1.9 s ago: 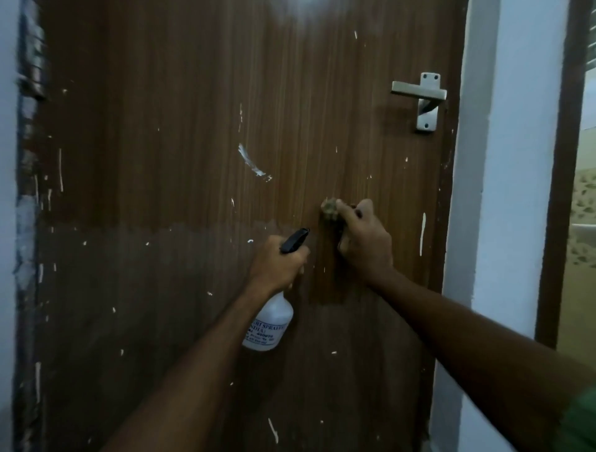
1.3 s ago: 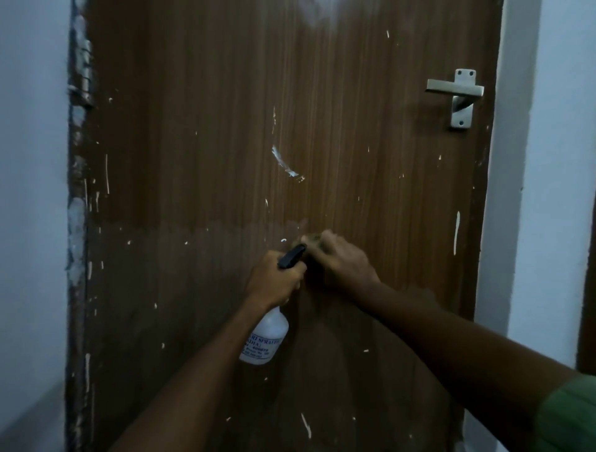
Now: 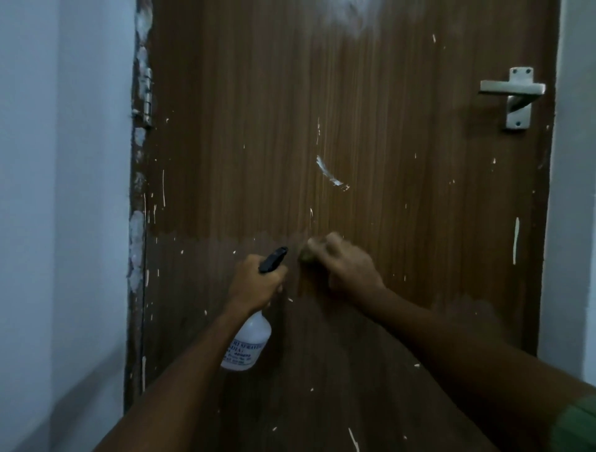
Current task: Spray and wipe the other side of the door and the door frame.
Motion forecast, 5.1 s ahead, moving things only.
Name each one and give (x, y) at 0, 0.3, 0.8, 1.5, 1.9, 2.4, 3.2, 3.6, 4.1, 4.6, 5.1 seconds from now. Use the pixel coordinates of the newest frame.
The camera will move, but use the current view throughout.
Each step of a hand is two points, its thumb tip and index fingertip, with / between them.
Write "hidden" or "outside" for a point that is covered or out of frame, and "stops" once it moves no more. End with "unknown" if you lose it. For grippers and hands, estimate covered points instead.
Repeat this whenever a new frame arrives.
white spray bottle with black nozzle: (251, 330) (264, 318) (230, 333) (188, 354) (162, 357) (148, 352) (133, 363) (124, 352) (116, 349) (117, 368) (118, 398)
bunched checkered cloth: (311, 253) (319, 215) (283, 230) (255, 223) (230, 230) (205, 249) (175, 224) (166, 250) (149, 229) (146, 267) (158, 305)
left hand: (281, 268)/(281, 281) (289, 258)/(288, 270) (261, 273)/(255, 287) (220, 290)/(213, 307) (193, 289)/(187, 307) (179, 283)/(174, 300) (165, 293)/(156, 305) (151, 276)/(148, 295) (133, 277)/(126, 299) (137, 292)/(134, 312) (145, 319)/(142, 335)
right hand: (318, 271)/(310, 237) (328, 229)/(329, 202) (294, 248)/(289, 220) (264, 240)/(263, 213) (245, 246)/(240, 220) (218, 270)/(206, 240) (188, 241)/(179, 214) (179, 263)/(157, 250) (166, 241)/(158, 218) (157, 279)/(145, 259) (169, 318)/(150, 302)

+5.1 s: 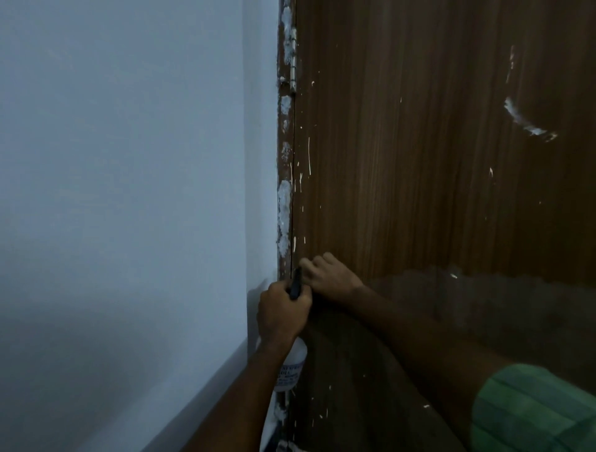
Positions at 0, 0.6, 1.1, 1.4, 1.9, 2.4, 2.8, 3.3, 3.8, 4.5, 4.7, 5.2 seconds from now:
white spray bottle with black nozzle: (293, 351) (294, 371) (296, 362) (309, 359) (341, 362) (383, 358) (409, 357) (419, 358) (450, 356) (487, 361) (506, 368) (539, 388)
bunched checkered cloth: (305, 271) (296, 265) (299, 277) (328, 257) (371, 258) (407, 263) (431, 265) (452, 304) (487, 333) (576, 264) (560, 352) (595, 350)
left hand: (306, 284)/(305, 298) (306, 303)/(305, 316) (303, 295)/(307, 309) (320, 293)/(323, 307) (356, 296)/(357, 312) (402, 292)/(405, 303) (430, 291)/(433, 301) (440, 296)/(444, 309) (474, 292)/(477, 305) (512, 289)/(516, 305) (534, 297)/(537, 315) (574, 320)/(571, 337)
right hand: (316, 284)/(298, 267) (306, 283)/(298, 255) (311, 292)/(303, 272) (335, 277)/(333, 250) (387, 273)/(381, 247) (424, 283)/(419, 256) (443, 287)/(440, 259) (462, 326)/(460, 291) (497, 368)/(493, 323) outside (584, 388)/(570, 335) outside

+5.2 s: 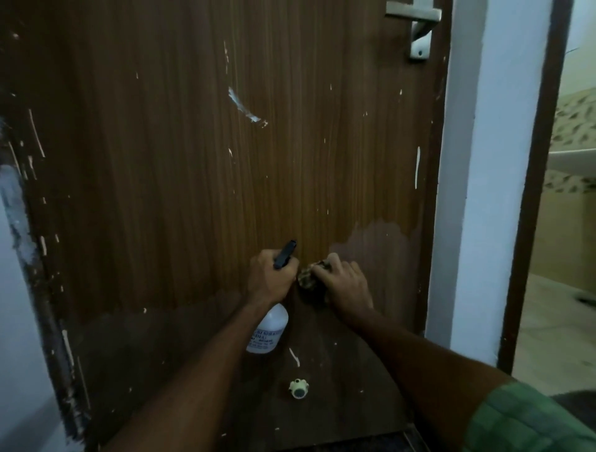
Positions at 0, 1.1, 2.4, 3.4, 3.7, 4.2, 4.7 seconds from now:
white spray bottle with black nozzle: (273, 317) (328, 296) (369, 295) (378, 276) (382, 288) (361, 356) (349, 341)
bunched checkered cloth: (312, 278) (360, 227) (396, 240) (407, 223) (410, 230) (407, 249) (395, 272)
left hand: (291, 261)/(290, 274) (343, 243)/(343, 255) (385, 241)/(384, 255) (394, 223)/(395, 234) (403, 234)/(402, 245) (392, 310)/(383, 321) (380, 295)/(370, 307)
right hand: (319, 295)/(315, 265) (365, 240)/(369, 219) (391, 250)/(390, 232) (420, 237)/(417, 216) (416, 247)/(416, 225) (416, 263)/(415, 242) (403, 289)/(401, 264)

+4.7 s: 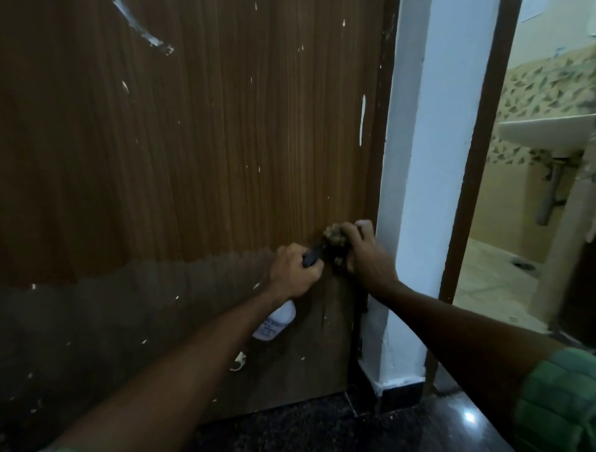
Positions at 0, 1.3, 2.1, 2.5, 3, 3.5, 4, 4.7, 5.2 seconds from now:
white spray bottle with black nozzle: (281, 312) (250, 325) (219, 339) (213, 340) (228, 331) (206, 339) (170, 364) (125, 376) (118, 375)
bunched checkered cloth: (336, 239) (303, 314) (267, 299) (266, 282) (290, 289) (283, 269) (246, 244) (210, 324) (192, 318)
left hand: (317, 263)/(306, 276) (275, 265)/(276, 277) (239, 276)/(232, 293) (238, 276)/(231, 292) (255, 267)/(249, 282) (235, 273)/(231, 287) (215, 304)/(208, 313) (178, 312)/(174, 320) (164, 307)/(162, 309)
right hand: (344, 256)/(343, 230) (311, 321)/(294, 298) (277, 307)/(263, 287) (277, 292)/(266, 271) (299, 301)/(287, 275) (287, 276)/(285, 254) (253, 254)/(252, 227) (226, 330)/(199, 310) (205, 321)/(183, 298)

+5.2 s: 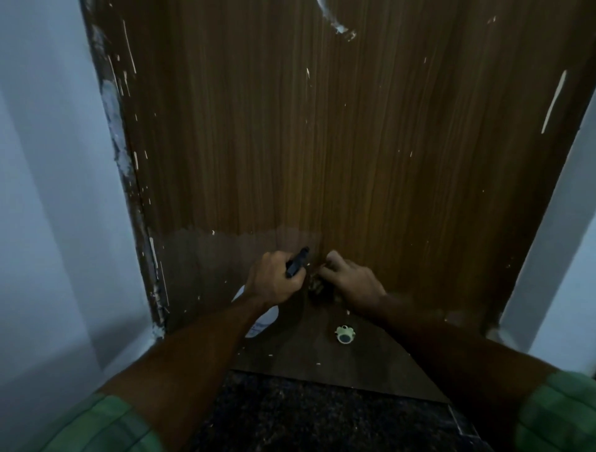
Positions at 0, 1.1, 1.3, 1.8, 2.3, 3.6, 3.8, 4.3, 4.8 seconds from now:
white spray bottle with black nozzle: (265, 314) (220, 316) (213, 326) (173, 322) (174, 299) (135, 326) (129, 322) stops
bunched checkered cloth: (320, 285) (277, 226) (261, 262) (249, 224) (232, 246) (156, 237) (155, 255) (142, 245) (138, 240)
left hand: (302, 269)/(301, 271) (259, 269)/(254, 273) (252, 277)/(250, 279) (220, 267)/(210, 269) (221, 251)/(217, 254) (148, 265)/(152, 278) (143, 257)/(146, 274) (134, 259)/(140, 273) (138, 262)/(143, 275)
right hand: (330, 290)/(315, 266) (284, 235)/(283, 215) (267, 267)/(261, 247) (262, 240)/(256, 210) (239, 259)/(230, 235) (167, 244)/(162, 230) (156, 255)/(154, 248) (148, 255)/(149, 243) (147, 251)/(147, 235)

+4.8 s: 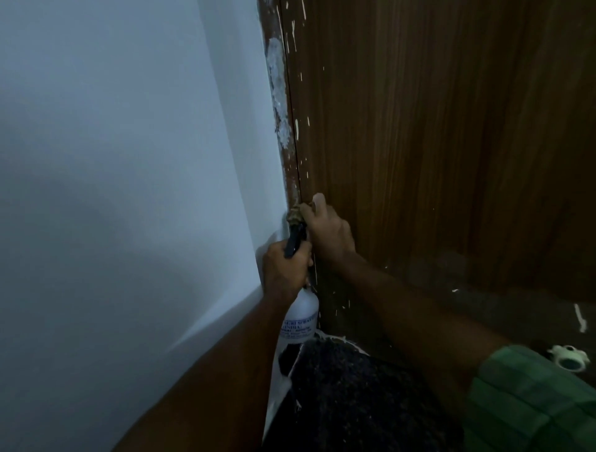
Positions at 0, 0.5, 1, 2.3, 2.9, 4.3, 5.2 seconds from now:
white spray bottle with black nozzle: (300, 306) (303, 304) (310, 306) (382, 317) (434, 330) outside outside
bunched checkered cloth: (297, 218) (306, 219) (333, 262) (455, 297) (528, 270) outside outside
left hand: (305, 242)/(311, 257) (307, 242)/(313, 256) (320, 245)/(324, 261) (414, 258)/(415, 268) (478, 275)/(470, 291) outside outside
right hand: (306, 230)/(305, 212) (314, 231)/(312, 212) (345, 270)/(333, 250) (467, 302)/(441, 271) (557, 281)/(524, 242) outside outside

